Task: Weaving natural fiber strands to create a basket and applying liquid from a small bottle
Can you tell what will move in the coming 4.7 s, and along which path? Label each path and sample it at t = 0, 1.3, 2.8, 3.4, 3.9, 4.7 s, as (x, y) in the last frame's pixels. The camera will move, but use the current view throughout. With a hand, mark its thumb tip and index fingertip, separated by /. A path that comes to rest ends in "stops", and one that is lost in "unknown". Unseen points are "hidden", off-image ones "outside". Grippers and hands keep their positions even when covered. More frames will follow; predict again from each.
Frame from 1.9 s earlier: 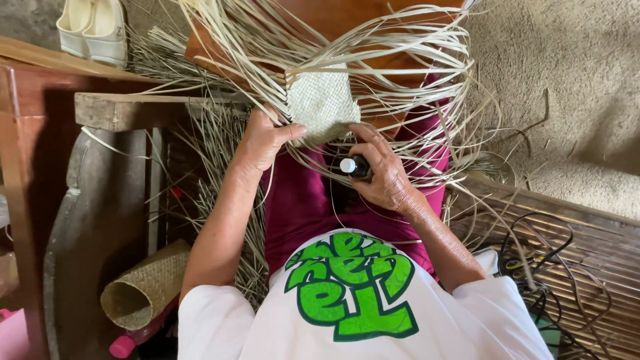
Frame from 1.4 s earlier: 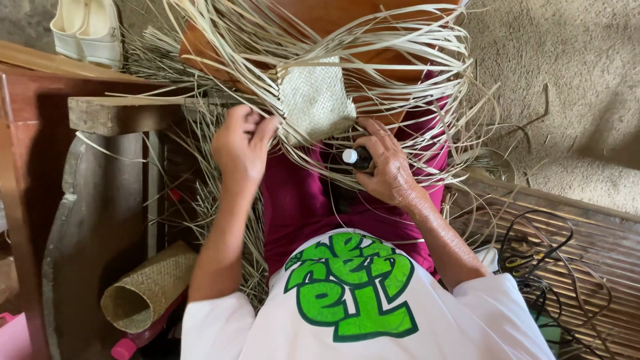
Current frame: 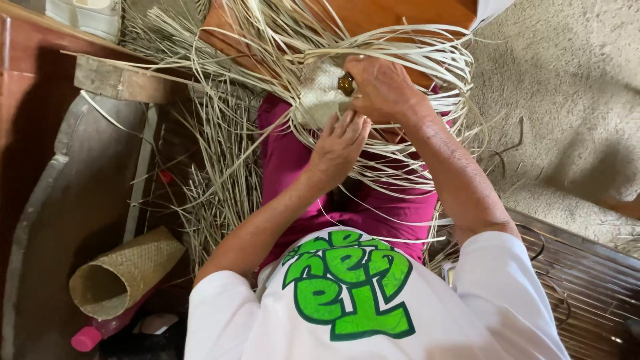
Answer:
small dark bottle with white cap: (347, 84) (339, 91) (326, 70) (324, 57) (322, 55) (333, 66)
partly woven straw basket with loose strands: (324, 93) (327, 75) (317, 76) stops
left hand: (357, 140)/(368, 118) (364, 151)/(357, 119) (356, 134)/(359, 111) stops
right hand: (348, 103)/(354, 79) (334, 102)/(332, 67) (325, 82)/(323, 56) (324, 68)/(326, 52) (319, 67)/(316, 42) (331, 77)/(328, 50)

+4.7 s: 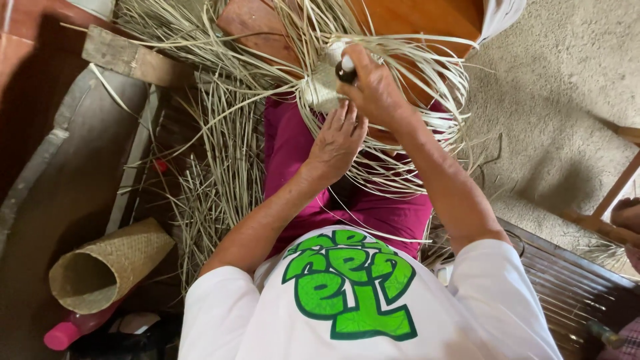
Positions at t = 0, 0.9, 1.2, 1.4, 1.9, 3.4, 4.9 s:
small dark bottle with white cap: (346, 70) (351, 59) (344, 48) (358, 61) (371, 68) (340, 59) (364, 48)
left hand: (357, 137)/(363, 114) (379, 151)/(363, 111) (379, 151)/(365, 110) (378, 149)/(365, 111) (377, 150)/(365, 112) (376, 151)/(364, 112) (373, 155)/(364, 110)
right hand: (342, 80)/(345, 53) (343, 74)/(346, 49) (341, 63)/(346, 35) (351, 71)/(357, 44) (356, 73)/(364, 50) (335, 72)/(340, 50) (351, 62)/(359, 33)

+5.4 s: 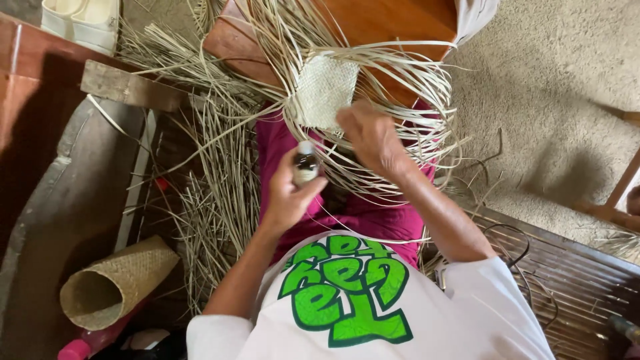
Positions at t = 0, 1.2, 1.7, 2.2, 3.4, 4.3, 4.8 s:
small dark bottle with white cap: (305, 165) (176, 198) (170, 213) (165, 225) (176, 214) stops
partly woven straw basket with loose strands: (325, 92) (318, 85) (324, 96) (329, 120) (324, 139) (322, 140) (319, 143)
left hand: (328, 182)/(308, 146) (182, 199)/(159, 198) (156, 215)/(138, 218) (176, 224)/(148, 224) (293, 145)/(294, 146) (287, 172)/(284, 167) (284, 171)/(283, 166)
right hand: (339, 132)/(337, 133) (326, 100)/(319, 93) (307, 161)/(313, 131) (332, 174)/(326, 161) (332, 195)/(326, 187) (325, 196)/(320, 187) (321, 167)/(318, 151)

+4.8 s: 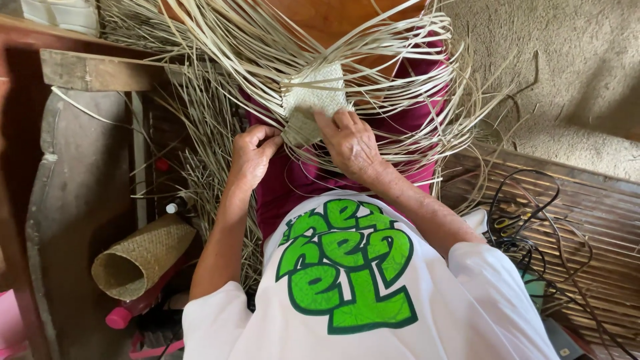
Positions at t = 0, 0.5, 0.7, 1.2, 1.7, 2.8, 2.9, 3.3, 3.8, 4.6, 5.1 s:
partly woven straw basket with loose strands: (315, 104) (316, 104) (315, 103) (315, 104) (317, 104) (319, 89) (319, 84) (326, 48) (336, 34) stops
left hand: (282, 141)/(281, 136) (283, 142)/(282, 137) (284, 141)/(282, 136) (284, 141)/(284, 136) (285, 139)/(284, 136) (279, 123)/(280, 116) (279, 119)/(280, 112) (287, 90)/(281, 82) (347, 112)/(334, 77) (358, 113)/(341, 80) (359, 110)/(341, 81)
right hand: (321, 132)/(315, 114) (321, 164)/(319, 160) (321, 165)/(320, 159) (321, 154)/(324, 136) (307, 176)/(299, 163) (335, 126)/(329, 115) (337, 119)/(329, 110) (354, 77)/(348, 75) (344, 98)/(344, 78) (326, 64)/(356, 51) (331, 54)/(358, 42)

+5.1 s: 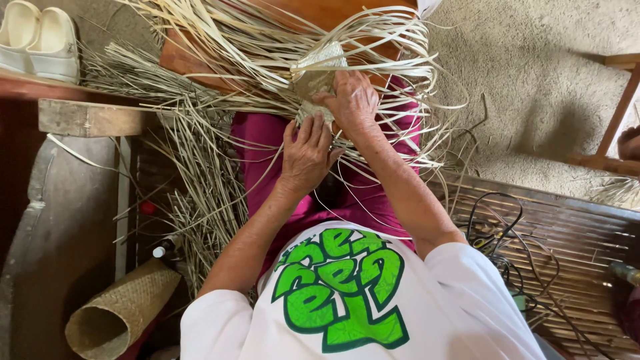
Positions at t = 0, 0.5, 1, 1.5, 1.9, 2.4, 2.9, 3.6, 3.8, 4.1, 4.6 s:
partly woven straw basket with loose strands: (319, 80) (321, 81) (319, 77) (320, 77) (320, 75) (317, 72) (317, 74) (319, 75) (316, 75) (317, 77) (323, 97)
left hand: (345, 147)/(327, 122) (349, 139)/(335, 116) (354, 141)/(331, 112) (351, 143)/(330, 111) (349, 142)/(331, 108) (350, 135)/(330, 101) (348, 137)/(334, 106) (348, 138)/(331, 101) (348, 135)/(330, 100) (350, 136)/(330, 105) (321, 73)/(292, 29)
right hand: (315, 98)/(340, 87) (319, 98)/(340, 74) (320, 92)/(335, 83) (321, 76)/(339, 79) (320, 94)/(334, 76) (319, 73)/(345, 60) (324, 69)/(348, 32) (342, 42)/(347, 41) (316, 76)/(345, 44) (331, 60)/(345, 42) (337, 141)/(335, 125)

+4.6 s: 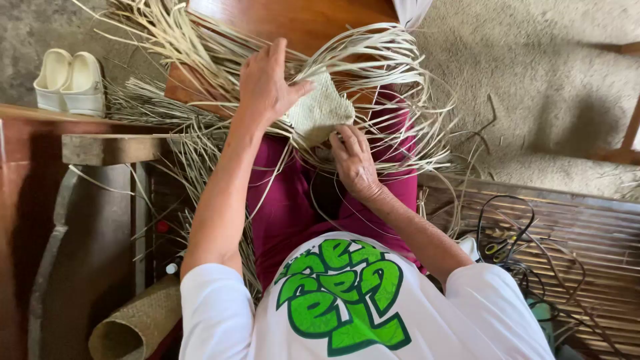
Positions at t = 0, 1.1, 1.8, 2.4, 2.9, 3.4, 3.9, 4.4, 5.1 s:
partly woven straw basket with loose strands: (318, 108) (313, 105) (313, 110) (308, 135) (309, 137) (308, 136) (306, 131) (310, 125) (310, 124)
left hand: (314, 87)/(284, 50) (310, 150)/(319, 126) (271, 192)/(273, 186) (288, 171)/(286, 169) (285, 171)/(286, 169) (285, 165)/(285, 164) (287, 163)/(287, 162) (293, 153)/(289, 150) (293, 164)/(293, 160)
right hand: (335, 148)/(332, 132) (339, 157)/(327, 137) (323, 161)/(329, 151) (311, 195)/(320, 183) (307, 188)/(312, 178) (301, 181)/(305, 173) (298, 171)/(302, 169) (303, 168)/(314, 169) (301, 161)/(315, 165)

